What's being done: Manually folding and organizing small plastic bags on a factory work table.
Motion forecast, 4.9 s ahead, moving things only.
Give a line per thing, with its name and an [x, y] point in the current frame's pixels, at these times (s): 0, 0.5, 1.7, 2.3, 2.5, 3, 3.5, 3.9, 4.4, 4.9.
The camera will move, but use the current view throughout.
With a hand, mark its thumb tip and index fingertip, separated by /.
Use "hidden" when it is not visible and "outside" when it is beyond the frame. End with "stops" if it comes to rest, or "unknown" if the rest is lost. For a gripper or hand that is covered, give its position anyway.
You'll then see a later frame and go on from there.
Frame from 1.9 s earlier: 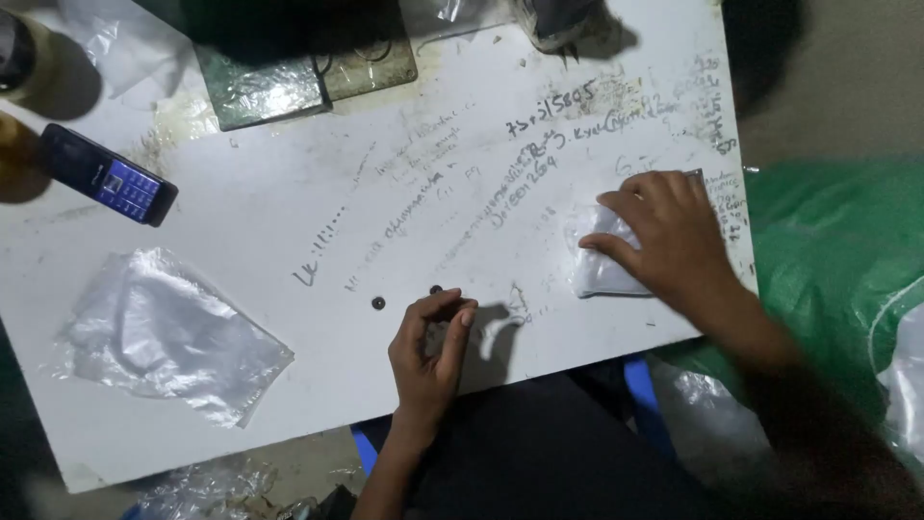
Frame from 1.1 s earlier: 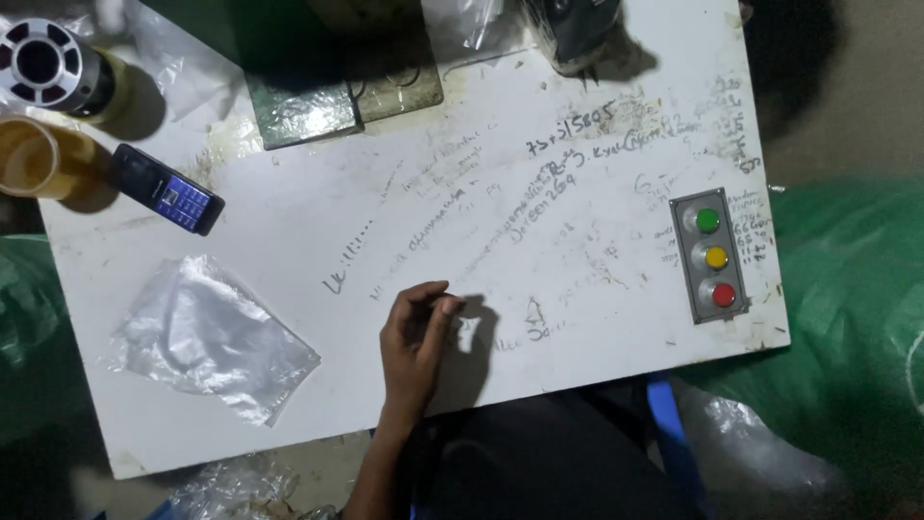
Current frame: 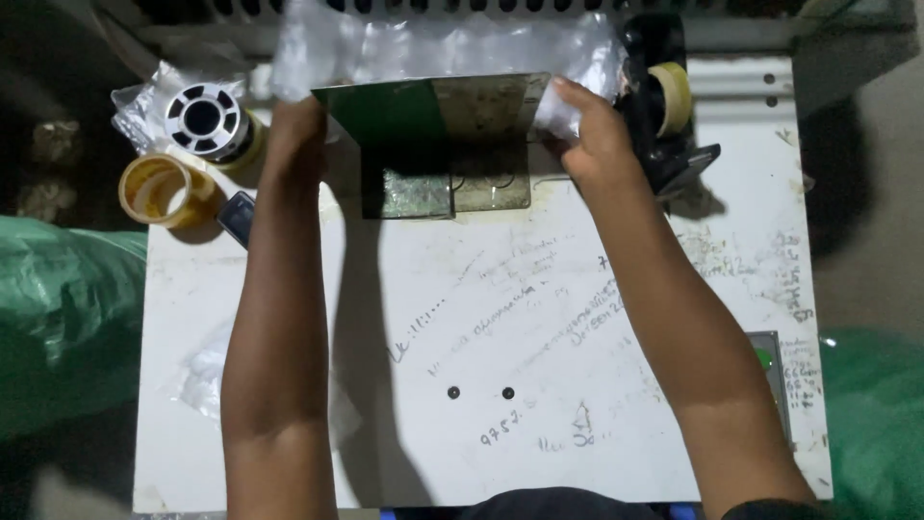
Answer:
bundle of small clear plastic bags: [570, 79] [648, 324] outside [511, 516] outside [575, 507] [574, 505] outside outside outside
bundle of small clear plastic bags: [325, 58] [456, 342] [478, 383] stops
single clear plastic bag: hidden hidden hidden hidden hidden [289, 427] [342, 449] [449, 476] [458, 480] [520, 499]
left hand: [321, 86]/[269, 60] [443, 326]/[419, 271] outside outside outside/[520, 512] [300, 444]/[304, 446] [327, 486]/[346, 464] [470, 504]/[475, 506] [495, 505]/[493, 507] outside
right hand: [556, 83]/[563, 78] [670, 343]/[696, 323] outside outside/[551, 483] outside [579, 509]/[583, 465] [574, 509]/[584, 472] outside/[529, 493] outside/[506, 505] outside/[564, 501]

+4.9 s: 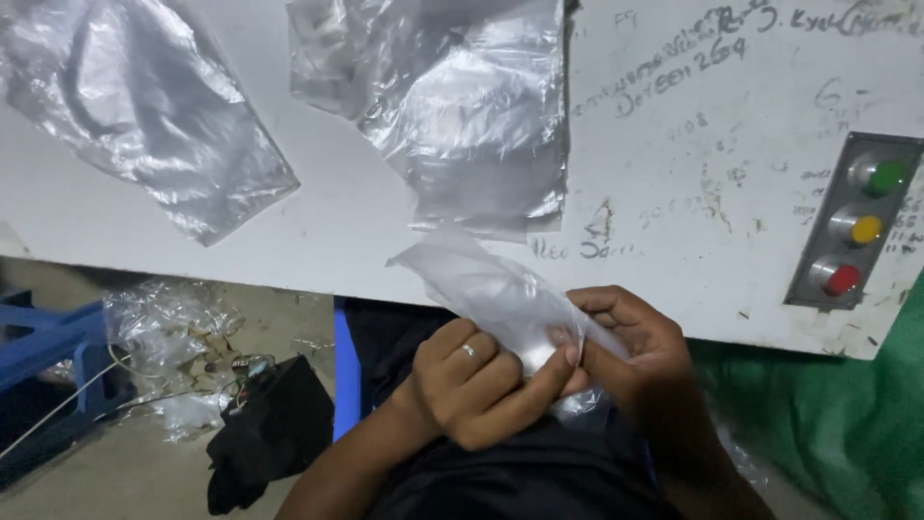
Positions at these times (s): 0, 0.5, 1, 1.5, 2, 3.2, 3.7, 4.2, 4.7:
bundle of small clear plastic bags: [577, 351] [605, 310] [651, 232] [647, 210] [610, 269] [611, 274] [680, 119] [650, 137] [720, 238]
single clear plastic bag: [498, 296] [587, 287] [670, 219] hidden hidden hidden hidden hidden hidden
left hand: [581, 362]/[569, 346] [694, 381]/[686, 359] [672, 268]/[698, 224] [666, 177]/[688, 122] [636, 227]/[619, 209] [619, 197]/[613, 196] [726, 138]/[709, 145] [718, 162]/[714, 165] [783, 157]/[747, 151]
right hand: [560, 336]/[554, 310] [625, 365]/[621, 334] [743, 254]/[734, 237] [650, 258]/[732, 192] [652, 248]/[654, 221] [655, 235]/[676, 186] outside outside [765, 196]/[764, 185]

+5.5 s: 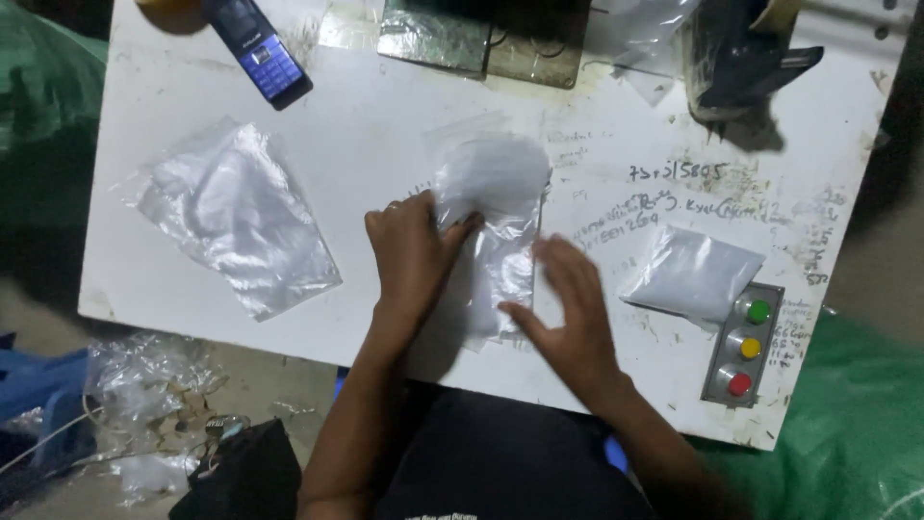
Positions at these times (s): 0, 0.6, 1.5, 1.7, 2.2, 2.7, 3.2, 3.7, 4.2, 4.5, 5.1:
bundle of small clear plastic bags: [488, 231] [513, 379] [572, 263] [534, 293] [522, 284] [588, 259] [592, 269] [654, 295] [497, 304] [471, 309] [521, 300]
single clear plastic bag: hidden hidden hidden [250, 220] [360, 238] [396, 243] [482, 266] [452, 257] [440, 271] [421, 278] [469, 254]
left hand: [480, 221]/[435, 206] [487, 393]/[444, 414] [319, 273]/[286, 273] [257, 264]/[269, 284] [397, 271]/[374, 276] [389, 258]/[383, 256] [453, 272]/[417, 285] [397, 260]/[386, 265] [447, 293]/[434, 284] [453, 295]/[449, 296] [495, 267]/[489, 270]
right hand: [497, 312]/[534, 247] [558, 410]/[548, 331] [529, 309]/[527, 283] [519, 336]/[506, 299] [506, 334]/[506, 321] [554, 299]/[575, 263] [565, 318]/[579, 285] [605, 330]/[641, 288] [513, 353]/[522, 319] [502, 361]/[502, 324] [518, 346]/[493, 309]

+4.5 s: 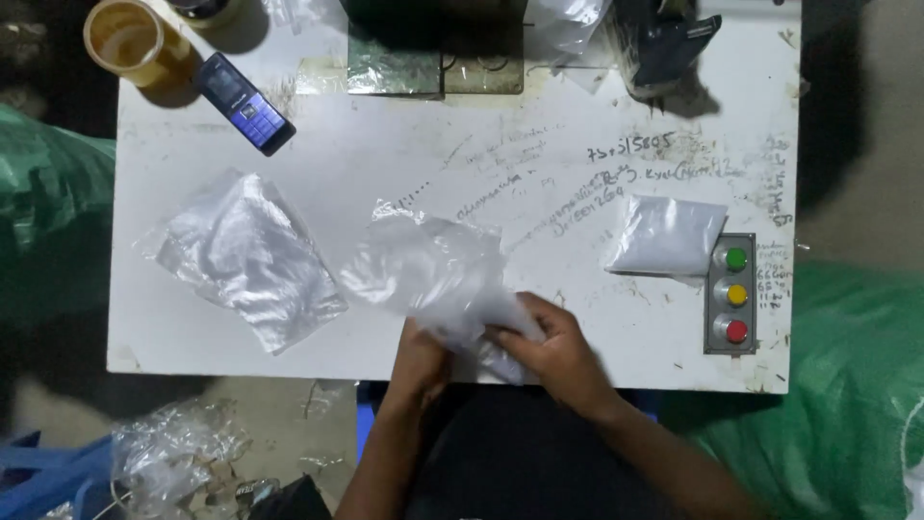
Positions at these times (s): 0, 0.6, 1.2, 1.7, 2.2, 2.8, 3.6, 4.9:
bundle of small clear plastic bags: [469, 296] [516, 284] [505, 271] [504, 256] [595, 224] [559, 241] [529, 303] [547, 202]
single clear plastic bag: [419, 274] [458, 246] [473, 250] [499, 249] [590, 224] hidden hidden hidden
left hand: [450, 285]/[448, 288] [480, 247]/[476, 252] [493, 250]/[489, 255] [564, 277]/[545, 283] [579, 256]/[580, 232] [550, 230]/[553, 203] [520, 287]/[514, 279] [549, 228]/[545, 235]
right hand: [504, 336]/[499, 303] [520, 327]/[491, 297] [507, 276]/[512, 262] [556, 322]/[546, 326] [632, 233]/[627, 228] [564, 274]/[586, 222] [544, 294]/[542, 282] [682, 72]/[694, 100]

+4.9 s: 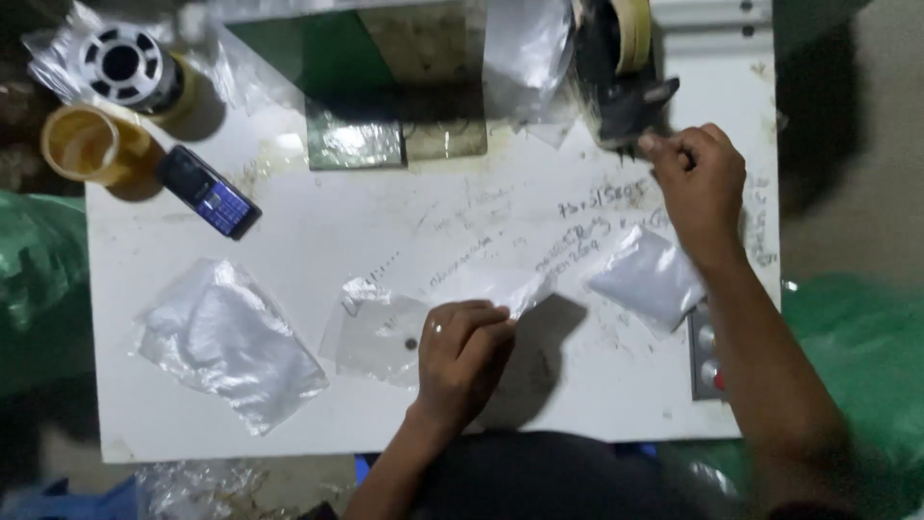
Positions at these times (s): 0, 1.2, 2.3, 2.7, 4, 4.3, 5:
bundle of small clear plastic bags: [508, 292] [649, 268] hidden hidden hidden hidden hidden
single clear plastic bag: [375, 335] [375, 335] [402, 259] [423, 291] hidden hidden hidden
bundle of small clear plastic bags: hidden hidden [524, 48] [524, 48] [636, 195] [530, 415] [524, 393]
bundle of small clear plastic bags: hidden hidden [240, 63] [240, 63] [425, 276] stops
left hand: [512, 319]/[508, 327] [514, 324]/[509, 327] [461, 283]/[453, 275] [209, 67]/[213, 64] [455, 406]/[447, 302] [473, 448]/[445, 405] [505, 447]/[482, 395]
right hand: [640, 136]/[656, 162] [656, 260]/[686, 236] [708, 342]/[733, 304] unknown

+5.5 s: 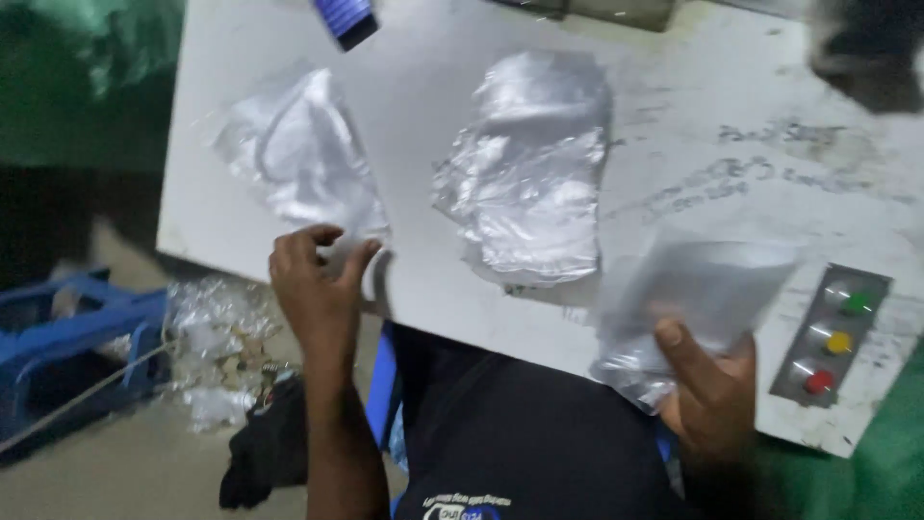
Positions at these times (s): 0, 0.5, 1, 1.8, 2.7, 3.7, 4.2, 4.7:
bundle of small clear plastic bags: [690, 311] [685, 284] [709, 285] [719, 295] [768, 242] [710, 275] [700, 249] [692, 284]
single clear plastic bag: hidden [368, 185] [623, 273] [703, 227] [770, 242] [711, 275] [700, 249] [694, 283]
left hand: [364, 237]/[341, 239] [366, 191]/[355, 213] [623, 246]/[622, 284] [762, 292]/[755, 276] [730, 277]/[770, 246] [689, 300]/[702, 246] [680, 321]/[704, 278] [689, 259]/[721, 225]
right hand: [667, 321]/[686, 268] [707, 301]/[692, 272] [728, 306]/[729, 290] [734, 315]/[731, 275] [786, 285]/[805, 267] [729, 271]/[743, 269] [750, 288]/[789, 272] [726, 261]/[730, 236]

